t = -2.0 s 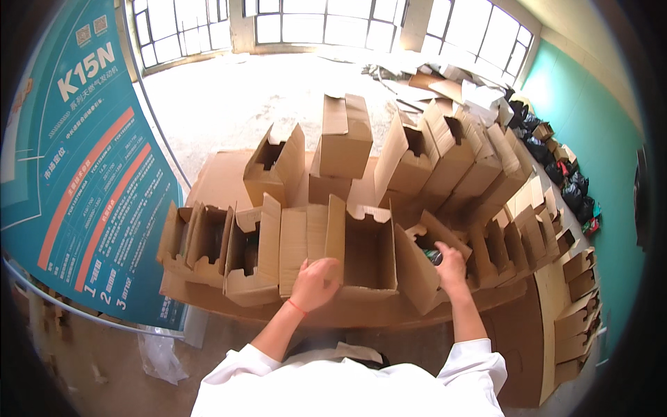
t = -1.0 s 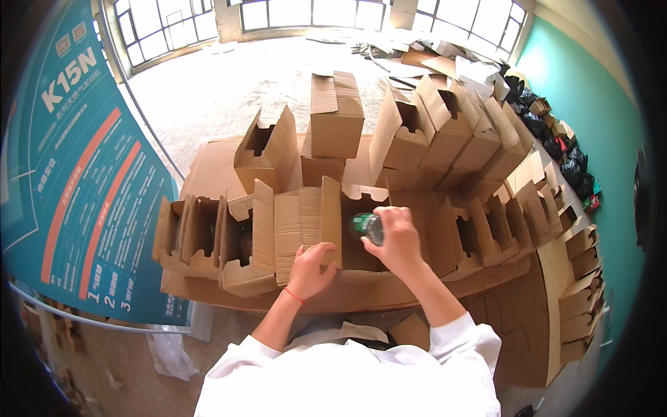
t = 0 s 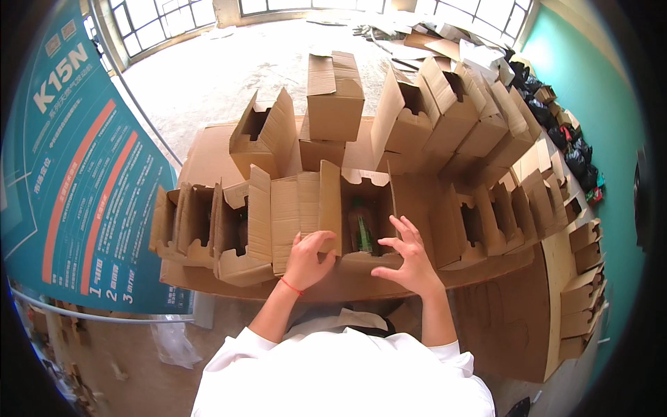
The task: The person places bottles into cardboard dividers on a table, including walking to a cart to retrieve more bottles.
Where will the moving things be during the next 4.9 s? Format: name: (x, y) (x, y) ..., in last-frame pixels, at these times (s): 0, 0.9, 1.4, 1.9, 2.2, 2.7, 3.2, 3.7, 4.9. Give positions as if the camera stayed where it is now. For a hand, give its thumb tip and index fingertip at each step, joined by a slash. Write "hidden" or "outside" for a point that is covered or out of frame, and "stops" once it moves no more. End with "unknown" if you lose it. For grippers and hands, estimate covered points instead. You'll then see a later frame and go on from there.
small brown cardboard box: (404, 316) (404, 316) (404, 316) (404, 316) (404, 316) (389, 317) (392, 321) (522, 317) (409, 229)
left hand: (334, 253)/(333, 238) (350, 265)/(350, 240) (355, 263)/(359, 227) (355, 246)/(335, 235) (398, 304)/(412, 265) (407, 290)/(415, 260) (370, 288)/(385, 259) (396, 297)/(405, 272) (412, 297)/(421, 276)
right hand: (381, 257)/(387, 234) (375, 246)/(375, 223) (395, 279)/(401, 265) (387, 361)/(386, 361) (392, 343)/(389, 344) (383, 336)/(383, 340) (388, 329)/(388, 330) (506, 338)/(513, 336) (450, 212)/(441, 203)

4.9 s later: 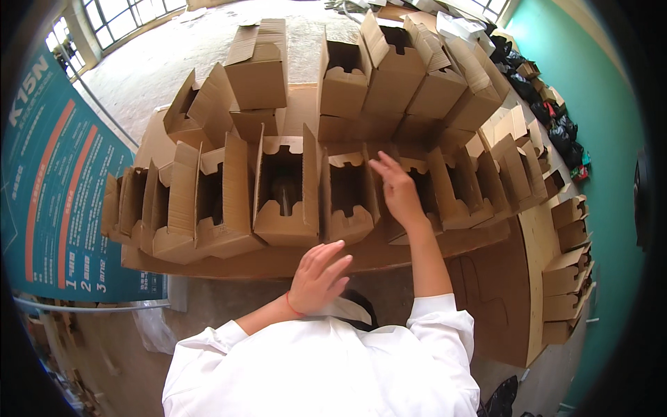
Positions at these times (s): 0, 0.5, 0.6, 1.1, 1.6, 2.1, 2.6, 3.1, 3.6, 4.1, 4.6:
small brown cardboard box: (411, 203) (411, 184) (412, 187) (418, 190) (404, 199) (404, 209) (402, 210) (408, 196) stops
clear bottle with green label: hidden hidden hidden hidden hidden (399, 212) (401, 219) (413, 203) (350, 202) (346, 201) (345, 193)
left hand: (343, 276)/(348, 253) (413, 250)/(417, 227) (411, 237)/(409, 221) (400, 228)/(400, 224) (408, 254)/(405, 233) (409, 257)/(401, 248) (400, 260)/(399, 249) (355, 238)/(357, 222) (355, 244)/(353, 245) (348, 248)/(350, 248) (351, 252)/(343, 223)
right hand: (395, 179)/(382, 167) (401, 207)/(402, 204) (403, 214)/(407, 209) (407, 216)/(406, 218) (407, 238)/(408, 239) (406, 243)/(410, 238) (397, 224)/(399, 222) (440, 231)/(425, 198) (355, 226)/(353, 199) (338, 231)/(338, 208) (357, 224)/(363, 200)

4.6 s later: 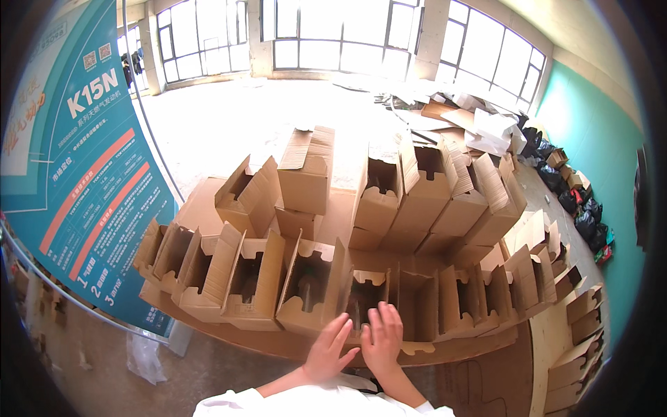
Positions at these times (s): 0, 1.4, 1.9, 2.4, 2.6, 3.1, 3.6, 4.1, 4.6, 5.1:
small brown cardboard box: (367, 302) (357, 293) (353, 299) stops
small brown cardboard box: (418, 308) (397, 307) (403, 311) (395, 314) stops
small brown cardboard box: (462, 302) (462, 302) (453, 305) (456, 305) (454, 302) (445, 298) (440, 302) (441, 299) (437, 296) (443, 302)
left hand: (357, 350)/(355, 326) (375, 337)/(372, 308) (377, 325)/(382, 318) (375, 332)/(379, 328) (374, 330)/(379, 326) (374, 329)/(378, 325) (375, 330)/(379, 325) (379, 330)/(382, 319) (440, 348)/(453, 324) (437, 347)/(441, 339)
right hand: (367, 328)/(376, 309) (371, 326)/(375, 309) (459, 307)/(459, 306) (444, 319)/(445, 317) (437, 317)/(443, 311) (439, 304)/(441, 294) (433, 309)/(437, 302) (412, 320)/(415, 312) (417, 312)/(419, 304) (433, 322)/(435, 305)

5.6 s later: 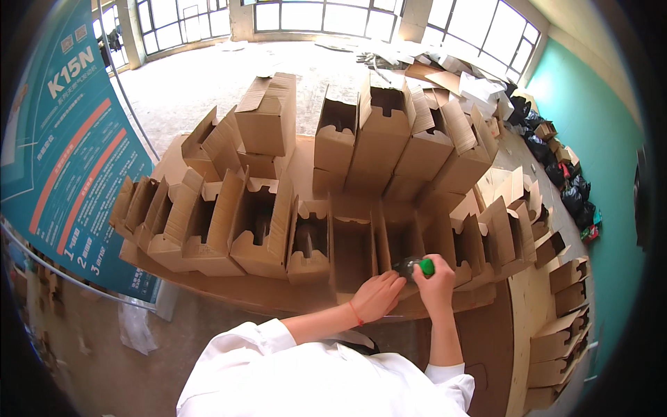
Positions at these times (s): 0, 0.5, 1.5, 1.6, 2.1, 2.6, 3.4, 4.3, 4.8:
small brown cardboard box: (402, 248) (406, 251) (406, 251) (406, 251) (406, 251) (406, 251) (403, 244) (413, 262) (408, 263)
clear bottle with green label: (412, 268) (365, 256) (348, 255) stops
left hand: (397, 296)/(402, 282) (332, 271)/(322, 239) (332, 274)/(318, 240) (332, 275)/(319, 240) (348, 292)/(348, 267) (346, 293)/(349, 270) (386, 288)/(392, 267) (370, 271)/(378, 262) (375, 272)/(381, 261)
right hand: (418, 267)/(427, 259) (376, 266)/(387, 252) (347, 306)/(344, 288) (357, 289)/(353, 268) (353, 283)/(359, 260) (353, 281)/(363, 260) (413, 271)/(409, 269) (428, 275)/(431, 271) (421, 275)/(428, 268)

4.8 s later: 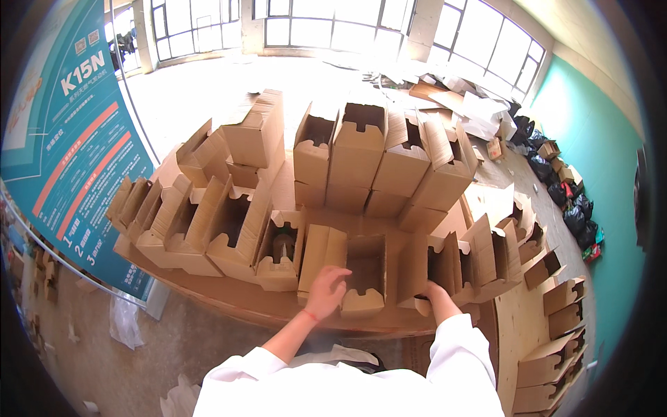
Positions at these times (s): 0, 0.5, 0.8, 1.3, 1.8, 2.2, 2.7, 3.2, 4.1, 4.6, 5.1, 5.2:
small brown cardboard box: (364, 274) (363, 275) (364, 274) (365, 275) (366, 265) (365, 267) (369, 273) (368, 278) (359, 260) stops
small brown cardboard box: (425, 271) (415, 272) (423, 269) (427, 271) (427, 271) (427, 271) (427, 271) (427, 271) (427, 271) (417, 271) (410, 269) (410, 269)
clear bottle with green label: (427, 264) (430, 264) (431, 263) (410, 256) (362, 255) (374, 267) (374, 267) (374, 267) hidden hidden hidden hidden
left hand: (342, 284)/(349, 274) (342, 284)/(349, 274) (344, 285)/(350, 275) (340, 286)/(347, 275) (340, 285)/(346, 274) (343, 285)/(348, 272) (352, 292)/(361, 282) (377, 271)/(378, 250) (375, 305)/(376, 273) (372, 312)/(378, 277) (384, 311)/(383, 277) (383, 310)/(382, 276)
right hand: (400, 293)/(410, 287) (405, 295)/(416, 285) (426, 274)/(437, 259) (430, 263)/(439, 254) (355, 284)/(355, 278) (349, 304)/(352, 306) (344, 320)/(346, 315) (379, 297)/(389, 279) (365, 280)/(377, 263) (400, 289)/(404, 288) (460, 276)/(459, 277) (457, 282)/(456, 286)

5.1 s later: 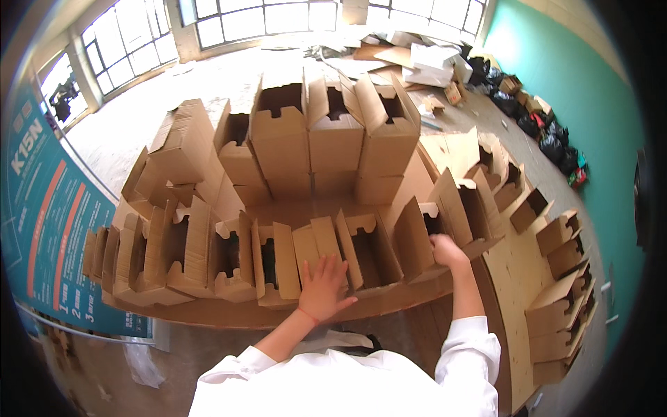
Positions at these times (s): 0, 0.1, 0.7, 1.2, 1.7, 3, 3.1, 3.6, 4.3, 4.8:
small brown cardboard box: (319, 253) (318, 252) (315, 252) (315, 254) (317, 252) (314, 253) (314, 252) (313, 254) (311, 250) (306, 257)
small brown cardboard box: (370, 253) (370, 253) (370, 253) (370, 253) (370, 253) (370, 253) (370, 253) (364, 248) (358, 245) (355, 251)
clear bottle with green label: hidden hidden hidden hidden (441, 231) (362, 250) (363, 256) (363, 256) hidden hidden
left hand: (355, 298)/(344, 262) (354, 297)/(343, 263) (351, 296)/(341, 263) (353, 295)/(342, 262) (353, 296)/(343, 263) (349, 298)/(341, 263) (349, 298)/(341, 262) (363, 280)/(346, 246) (365, 291)/(357, 253) (368, 294)/(359, 256)
right hand: (432, 239)/(431, 240) (430, 246)/(431, 250) (415, 254)/(412, 260) (437, 254)/(426, 258) (447, 225)/(452, 217) (365, 276)/(365, 261) (372, 281)/(376, 248) (377, 274)/(389, 239) (371, 263)/(377, 236) (407, 252)/(418, 234)

